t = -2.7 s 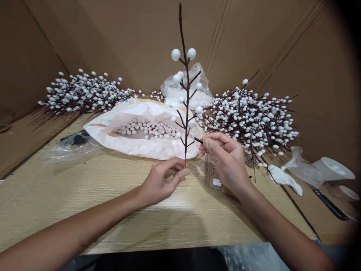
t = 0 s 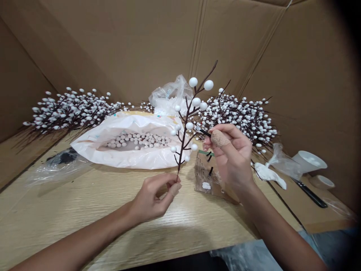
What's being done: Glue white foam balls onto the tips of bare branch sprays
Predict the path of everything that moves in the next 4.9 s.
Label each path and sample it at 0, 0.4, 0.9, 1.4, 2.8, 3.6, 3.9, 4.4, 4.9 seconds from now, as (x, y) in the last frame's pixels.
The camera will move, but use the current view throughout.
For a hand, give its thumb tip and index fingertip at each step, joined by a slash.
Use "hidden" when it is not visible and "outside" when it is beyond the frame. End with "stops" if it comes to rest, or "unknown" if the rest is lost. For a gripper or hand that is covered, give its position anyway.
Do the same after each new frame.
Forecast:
right hand: (213, 134)/(214, 132) (212, 137)/(213, 133) (211, 138)/(213, 134) (211, 139)/(213, 134) (210, 140)/(215, 134) (211, 139)/(214, 136) (211, 140)/(217, 136) (208, 141)/(213, 138) (208, 141)/(213, 136)

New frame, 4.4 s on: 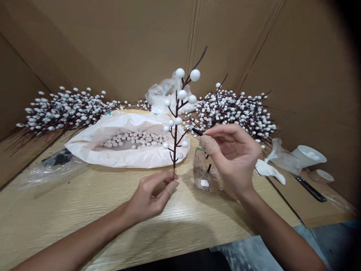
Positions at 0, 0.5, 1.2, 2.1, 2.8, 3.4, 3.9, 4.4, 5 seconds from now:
brown branch spray with white foam balls: (177, 114) (177, 115) (177, 114) (189, 132) (189, 136) stops
short black glue applicator stick: (198, 132) (199, 131) (198, 135) (226, 116) (221, 117) (220, 117) (220, 117) (224, 117) (221, 118)
left hand: (174, 185)/(177, 183) (174, 185)/(177, 182) (174, 185)/(178, 183) (176, 190)/(179, 190) (176, 191)/(178, 192) stops
right hand: (203, 139)/(208, 135) (203, 139)/(208, 133) (204, 143)/(207, 137) (231, 126)/(235, 120) (223, 128)/(228, 121) (223, 127)/(225, 121) (224, 125)/(226, 120) (224, 128)/(230, 121) (224, 129)/(228, 122)

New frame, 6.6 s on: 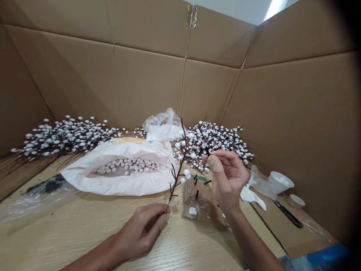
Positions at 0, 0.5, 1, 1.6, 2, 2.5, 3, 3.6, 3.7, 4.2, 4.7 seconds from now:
brown branch spray with white foam balls: (181, 165) (176, 168) (181, 166) (181, 167) (180, 165) (161, 158) (161, 159) (162, 159) (162, 159) (169, 161) (167, 161)
short black glue applicator stick: (208, 152) (212, 146) (206, 141) (205, 142) (282, 100) (171, 119) (170, 125) (171, 127) (172, 126) (192, 95) (193, 98)
left hand: (166, 219)/(169, 221) (164, 218)/(165, 223) (166, 220)/(165, 227) (166, 221)/(167, 226) (165, 220)/(167, 224) (159, 213)/(163, 212) (158, 214)/(163, 212) (160, 215)/(164, 213) (160, 215)/(164, 213) (161, 218)/(166, 219) (161, 218)/(165, 217)
right hand: (210, 159)/(212, 155) (215, 153)/(215, 146) (217, 147)/(207, 144) (216, 148)/(206, 146) (285, 108)/(298, 98) (183, 121)/(176, 115) (180, 126)/(173, 123) (183, 126)/(176, 126) (184, 125)/(177, 123) (212, 103)/(210, 91) (208, 104)/(206, 95)

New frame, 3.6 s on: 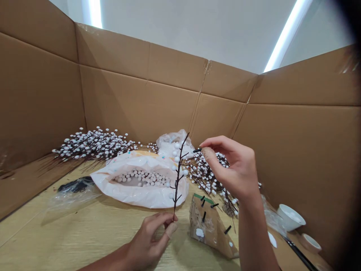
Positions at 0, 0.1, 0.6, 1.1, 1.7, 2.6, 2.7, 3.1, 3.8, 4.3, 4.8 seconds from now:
short black glue applicator stick: (198, 150) (199, 149) (217, 135) (217, 136) (215, 135) (215, 135) (216, 135) (225, 130) (220, 131) (218, 133) (216, 134)
right hand: (206, 150)/(202, 150) (207, 150)/(203, 148) (229, 140)/(229, 135) (227, 140)/(226, 137) (225, 139)/(224, 136) (224, 137)/(224, 133) (225, 137)/(225, 132) (234, 134)/(234, 130) (225, 136)/(224, 134) (224, 135)/(222, 138) (218, 133)/(217, 142)

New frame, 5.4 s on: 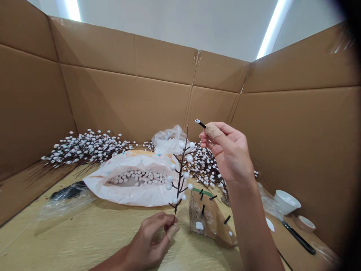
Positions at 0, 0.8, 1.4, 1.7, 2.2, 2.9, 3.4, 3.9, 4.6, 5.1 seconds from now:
brown branch spray with white foam balls: (180, 172) (187, 174) (188, 175) (188, 175) (192, 177) (186, 174) (179, 175) stops
short black glue applicator stick: (201, 124) (195, 129) (198, 127) (199, 128) (196, 130) (205, 128) (225, 132) (223, 133) (221, 132) (216, 130)
right hand: (206, 127)/(207, 128) (203, 130)/(204, 129) (205, 129)/(207, 127) (207, 131)/(209, 128) (203, 132)/(206, 129) (211, 132)/(214, 127) (231, 133)/(233, 130) (231, 134)/(232, 131) (232, 134)/(228, 133) (227, 135)/(224, 135)

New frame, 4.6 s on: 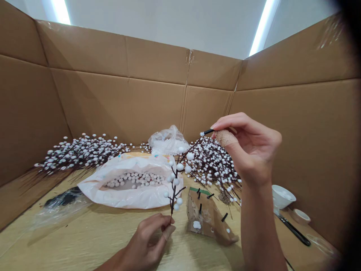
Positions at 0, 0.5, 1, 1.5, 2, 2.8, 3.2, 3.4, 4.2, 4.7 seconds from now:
short black glue applicator stick: (208, 132) (203, 130) (202, 128) (203, 128) (201, 130) (200, 131) (199, 130) (200, 130) (203, 130) (204, 130)
right hand: (219, 133)/(214, 132) (215, 134)/(211, 135) (216, 133)/(209, 132) (217, 131)/(210, 133) (214, 135)/(208, 135) (213, 135)/(206, 135) (212, 135)/(207, 135) (213, 134)/(207, 134) (215, 133)/(210, 131) (216, 133)/(211, 129)

